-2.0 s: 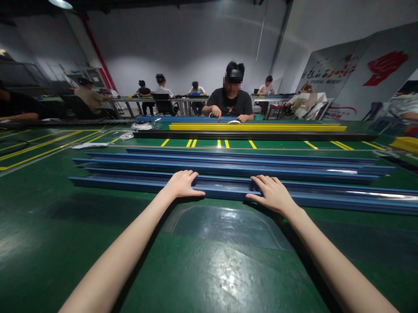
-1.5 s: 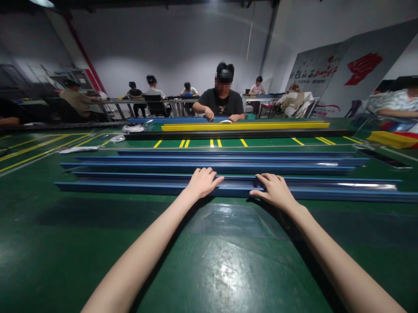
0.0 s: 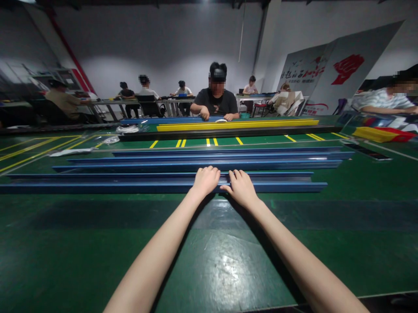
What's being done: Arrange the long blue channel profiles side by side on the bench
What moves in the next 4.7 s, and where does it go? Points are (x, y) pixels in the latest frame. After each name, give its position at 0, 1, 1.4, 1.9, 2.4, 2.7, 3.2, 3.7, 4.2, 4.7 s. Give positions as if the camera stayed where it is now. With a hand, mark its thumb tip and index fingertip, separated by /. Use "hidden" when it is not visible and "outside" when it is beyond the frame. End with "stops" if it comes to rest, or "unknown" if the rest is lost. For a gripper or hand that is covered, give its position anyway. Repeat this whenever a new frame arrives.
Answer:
long blue channel profile: (157, 185) (141, 185) (139, 183) (142, 182) (145, 182) (147, 181) stops
left hand: (219, 173)/(216, 176) (204, 173)/(200, 177) (226, 171)/(222, 175) stops
right hand: (221, 185)/(229, 172) (243, 186)/(248, 174) (229, 185)/(234, 172) (230, 185)/(234, 172) (233, 188)/(235, 173) (244, 186)/(241, 172) (245, 200)/(252, 199) (250, 214)/(251, 202) (250, 209)/(251, 202) (250, 203)/(251, 200)

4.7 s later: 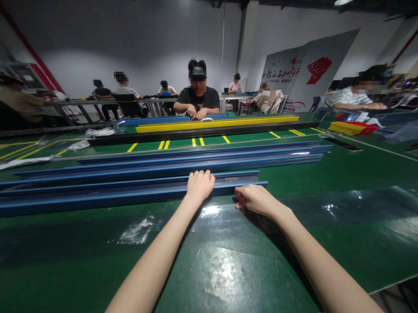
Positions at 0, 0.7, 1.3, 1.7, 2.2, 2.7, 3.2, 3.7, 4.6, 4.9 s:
long clear plastic film strip: (216, 222) (216, 216) (218, 194) (218, 184) (212, 186) (194, 187) (186, 186) (179, 185) (172, 187) (168, 188)
left hand: (211, 175)/(208, 178) (213, 175)/(209, 178) (228, 170)/(220, 173) (220, 186)/(213, 184) (203, 181)/(203, 185) (204, 178)/(205, 180) (212, 174)/(211, 172) (221, 184)/(217, 172) stops
right hand: (239, 205)/(240, 202) (240, 194)/(241, 197) (245, 173)/(248, 173) (253, 169)/(259, 170) (264, 165)/(265, 168) (232, 187)/(229, 179) (233, 185)/(229, 175) (242, 181)/(240, 173) (231, 187)/(230, 176) (244, 175)/(247, 179)

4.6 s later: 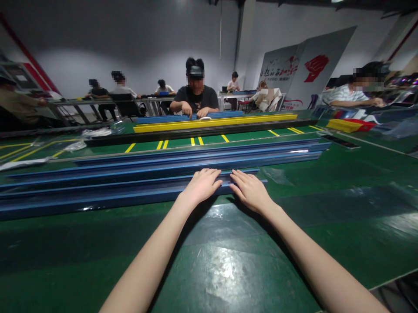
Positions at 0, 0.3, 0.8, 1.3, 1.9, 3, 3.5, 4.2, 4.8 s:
long clear plastic film strip: (171, 188) (167, 188) (162, 188) (159, 189) (154, 189) (150, 190) (145, 190) (140, 191) (135, 191)
left hand: (222, 181)/(221, 172) (219, 181)/(219, 174) (208, 175)/(204, 176) (223, 183)/(220, 180) (209, 176)/(206, 178) (207, 175)/(204, 178) (219, 179)/(218, 177) (209, 176)/(206, 178) (219, 179)/(218, 179)
right hand: (231, 186)/(230, 175) (244, 174)/(247, 178) (242, 176)/(247, 180) (239, 177)/(242, 178) (247, 174)/(249, 178) (242, 175)/(243, 175) (234, 182)/(234, 177) (246, 173)/(248, 178) (233, 183)/(232, 179)

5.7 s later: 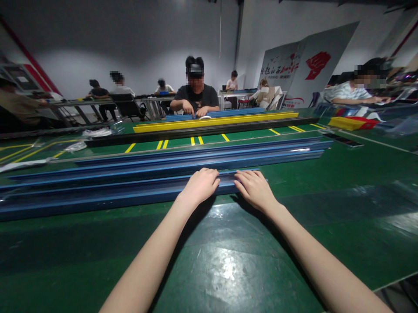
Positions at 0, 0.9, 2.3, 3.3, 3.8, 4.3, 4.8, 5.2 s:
long blue channel profile: (119, 197) (119, 197) (130, 196) stops
left hand: (219, 179)/(219, 178) (222, 181)/(222, 178) (231, 188)/(236, 183) (236, 192)/(239, 184) (236, 191)/(238, 181) (235, 190)/(231, 184) stops
right hand: (235, 182)/(234, 178) (237, 180)/(237, 176) (261, 170)/(265, 184) (262, 170)/(264, 181) (260, 172)/(261, 180) stops

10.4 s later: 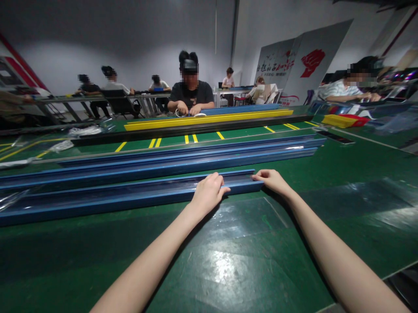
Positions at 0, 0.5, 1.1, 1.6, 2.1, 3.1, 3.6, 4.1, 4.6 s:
long blue channel profile: (116, 197) (116, 198) (116, 198) (115, 198) (117, 197) (119, 198) (119, 198) (109, 199) (106, 200)
long clear plastic film strip: (118, 193) (118, 193) (118, 194) (117, 193) (119, 193) (121, 193) (121, 193) (111, 194) (108, 195)
right hand: (252, 176)/(257, 182) (255, 175)/(256, 181) (253, 178)/(254, 181) (254, 180)/(254, 182) (254, 179)/(254, 183) (252, 179)/(254, 182) (253, 179)/(254, 182) (254, 175)/(254, 179) (243, 178)/(248, 182)

